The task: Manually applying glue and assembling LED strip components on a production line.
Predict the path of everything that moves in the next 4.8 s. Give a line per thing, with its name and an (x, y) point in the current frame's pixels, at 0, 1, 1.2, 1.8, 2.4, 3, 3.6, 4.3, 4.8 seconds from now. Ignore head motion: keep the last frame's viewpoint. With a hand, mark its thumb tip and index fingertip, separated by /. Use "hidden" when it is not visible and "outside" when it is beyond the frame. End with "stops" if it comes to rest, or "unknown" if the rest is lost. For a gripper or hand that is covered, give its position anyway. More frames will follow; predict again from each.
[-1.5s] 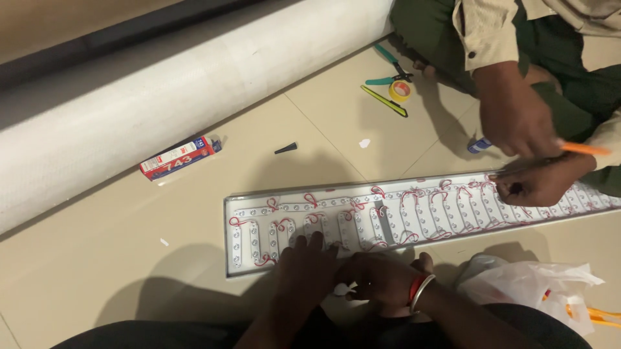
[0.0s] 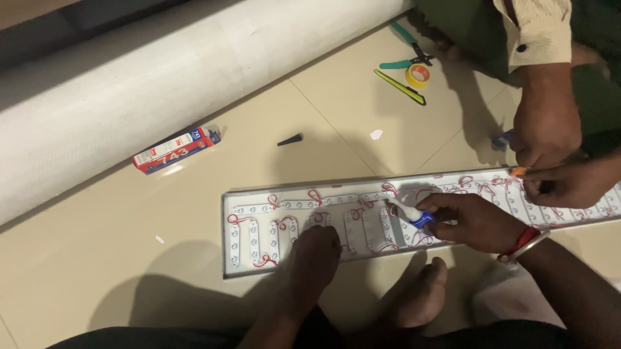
blue and white glue bottle with long nozzle: (415, 215) (409, 227) (408, 227) (408, 228) (401, 225) (401, 226) (402, 227) (435, 216) (436, 215)
left hand: (336, 245)/(335, 247) (342, 247)/(337, 249) (341, 247)/(336, 249) (342, 245)/(337, 249) (340, 242)/(336, 243) (342, 245)/(336, 242) (342, 246)/(337, 240) (344, 239)/(343, 236) (348, 242)/(343, 234)
right hand: (433, 234)/(416, 213) (415, 240)/(404, 221) (416, 240)/(404, 220) (415, 241)/(405, 222) (410, 239)/(396, 217) (410, 242)/(398, 217) (410, 241)/(398, 218) (438, 231)/(437, 214) (437, 230)/(439, 209)

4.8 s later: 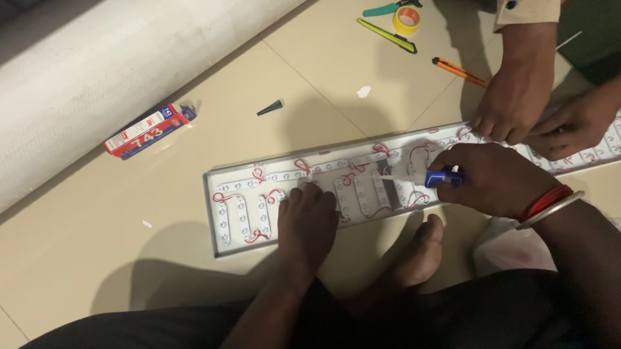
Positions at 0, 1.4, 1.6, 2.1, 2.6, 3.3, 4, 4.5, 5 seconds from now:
blue and white glue bottle with long nozzle: (431, 178) (430, 174) (431, 174) (429, 173) (426, 165) (422, 159) (418, 159) (417, 155) (417, 152)
left hand: (336, 214)/(331, 207) (324, 230)/(337, 216) (326, 233)/(335, 218) (326, 229)/(335, 205) (316, 228)/(324, 214) (370, 204)/(372, 204) (373, 207)/(372, 206) (367, 220)/(369, 219) (362, 217)/(361, 214)
right hand: (432, 194)/(434, 171) (434, 187)/(433, 168) (435, 189)/(434, 170) (433, 184)/(433, 166) (432, 177)/(428, 155) (432, 172)/(427, 151) (428, 174)/(422, 153) (429, 168)/(422, 149) (427, 165)/(420, 146)

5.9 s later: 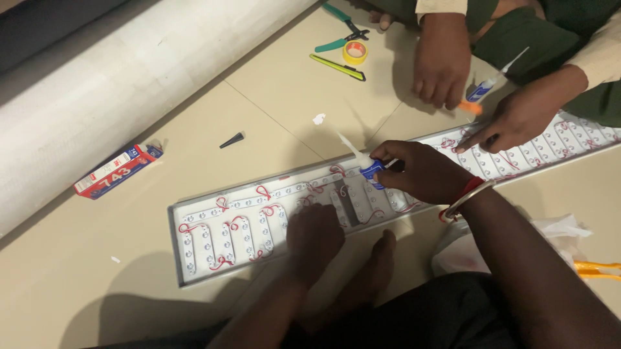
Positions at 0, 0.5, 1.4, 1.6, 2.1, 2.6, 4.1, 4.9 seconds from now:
blue and white glue bottle with long nozzle: (370, 168) (372, 167) (372, 171) (374, 173) (376, 173) (382, 183) (386, 195) (383, 194)
left hand: (331, 225)/(328, 225) (331, 222)/(332, 223) (335, 222)/(329, 222) (336, 223)/(327, 220) (332, 221)/(330, 221) (333, 247)/(326, 231) (338, 262)/(328, 231) (350, 269)/(331, 235)
right hand: (379, 179)/(376, 161) (381, 179)/(377, 161) (382, 183)/(379, 163) (384, 182)/(380, 165) (385, 183)/(381, 167) (390, 193)/(385, 179) (395, 205)/(383, 190) (394, 203)/(383, 188)

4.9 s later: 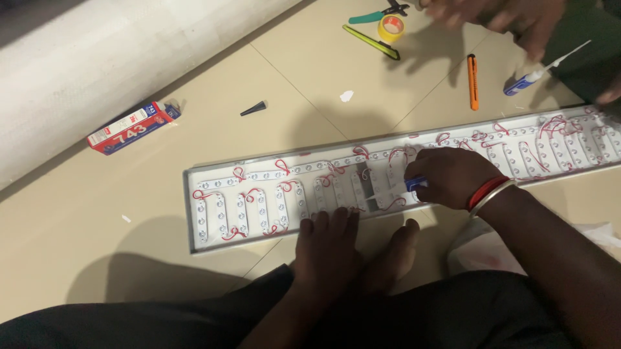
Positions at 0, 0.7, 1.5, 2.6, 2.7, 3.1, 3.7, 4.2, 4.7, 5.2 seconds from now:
blue and white glue bottle with long nozzle: (410, 184) (413, 184) (429, 168) (425, 166) (425, 166) (422, 166) stops
left hand: (370, 257)/(353, 220) (375, 263)/(356, 223) (402, 243)/(370, 229) (345, 249)/(348, 208) (345, 247)/(348, 208) (338, 244)/(347, 208) (337, 235)/(347, 209) (345, 234)/(345, 206) (333, 234)/(348, 209) (348, 215)/(345, 204)
right hand: (421, 194)/(411, 178) (422, 194)/(411, 179) (436, 182)/(434, 165) (427, 177)/(429, 162) (426, 178)/(429, 160) (423, 177)/(427, 163) (422, 177)/(426, 165) stops

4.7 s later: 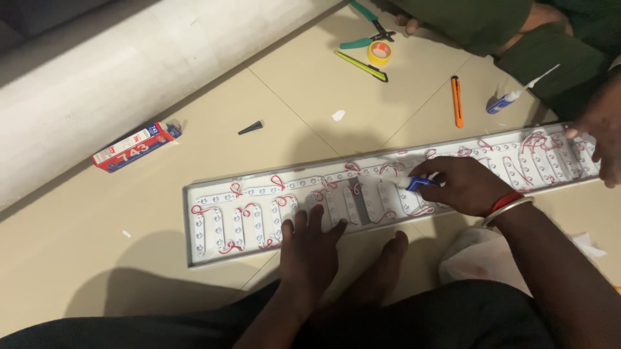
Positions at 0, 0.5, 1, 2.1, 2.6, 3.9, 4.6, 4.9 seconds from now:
blue and white glue bottle with long nozzle: (412, 182) (413, 181) (412, 185) (407, 201) stops
left hand: (328, 245)/(342, 221) (342, 226)/(339, 215) (330, 240)/(340, 222) stops
right hand: (412, 191)/(416, 180) (412, 191)/(416, 179) (413, 193)/(415, 183) (414, 207)/(407, 194) stops

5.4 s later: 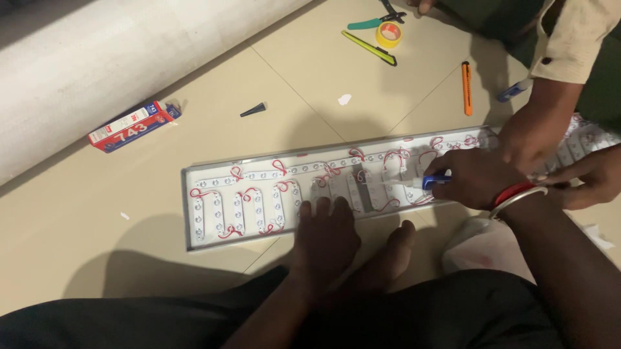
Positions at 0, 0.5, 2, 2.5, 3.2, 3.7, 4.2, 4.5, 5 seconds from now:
blue and white glue bottle with long nozzle: (428, 181) (428, 183) (445, 169) (443, 165) (443, 166) (456, 191) (448, 203) stops
left hand: (352, 234)/(342, 217) (340, 220)/(339, 191) (377, 207)/(380, 206) (378, 216)/(381, 212) (391, 206)/(386, 206) (408, 233)/(393, 214) (412, 233)/(388, 215) stops
right hand: (433, 192)/(431, 177) (431, 192)/(433, 178) (450, 176)/(447, 165) (446, 173)/(445, 166) (445, 175)/(446, 164) (458, 196)/(462, 193) (450, 211)/(450, 201) (448, 212)/(444, 201) (454, 217)/(448, 198)

